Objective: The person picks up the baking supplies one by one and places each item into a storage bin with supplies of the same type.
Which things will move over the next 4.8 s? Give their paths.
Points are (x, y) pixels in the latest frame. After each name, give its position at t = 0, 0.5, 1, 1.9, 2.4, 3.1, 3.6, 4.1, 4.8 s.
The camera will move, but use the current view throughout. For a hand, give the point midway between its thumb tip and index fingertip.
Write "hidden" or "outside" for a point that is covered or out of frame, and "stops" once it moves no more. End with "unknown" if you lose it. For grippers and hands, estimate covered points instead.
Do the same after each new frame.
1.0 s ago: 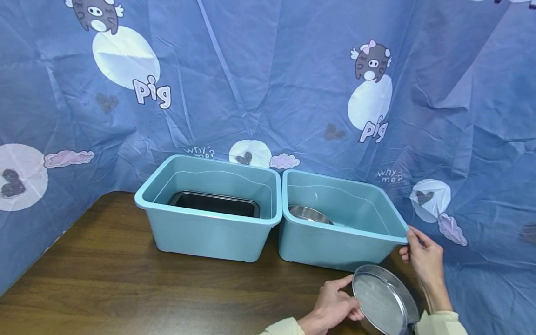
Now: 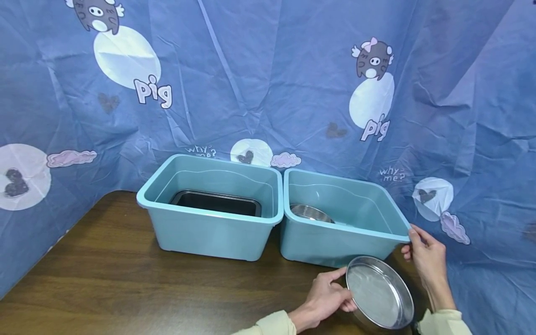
round metal flour sieve: (379, 293) (378, 290) (381, 290) (382, 289) (383, 287) (385, 284) (386, 280) (387, 276) (390, 274)
left hand: (345, 276) (344, 274) (345, 272) (344, 271) (344, 268) (345, 265) (346, 260) (347, 258) (349, 255)

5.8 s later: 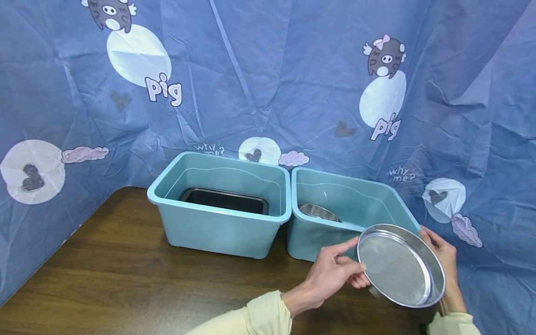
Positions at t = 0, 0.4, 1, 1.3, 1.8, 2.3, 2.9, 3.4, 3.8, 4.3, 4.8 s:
round metal flour sieve: (401, 266) (400, 258) (395, 248) (393, 243) (386, 230) (380, 222) (374, 214) (369, 208) (366, 203) (362, 199) (360, 196)
left hand: (358, 247) (357, 240) (352, 234) (352, 230) (346, 219) (341, 212) (337, 205) (332, 201) (330, 198) (328, 194) (328, 192)

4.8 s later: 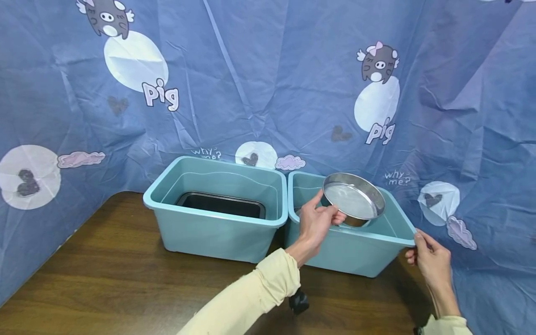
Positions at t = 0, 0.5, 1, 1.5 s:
round metal flour sieve: (353, 199) (346, 219) stops

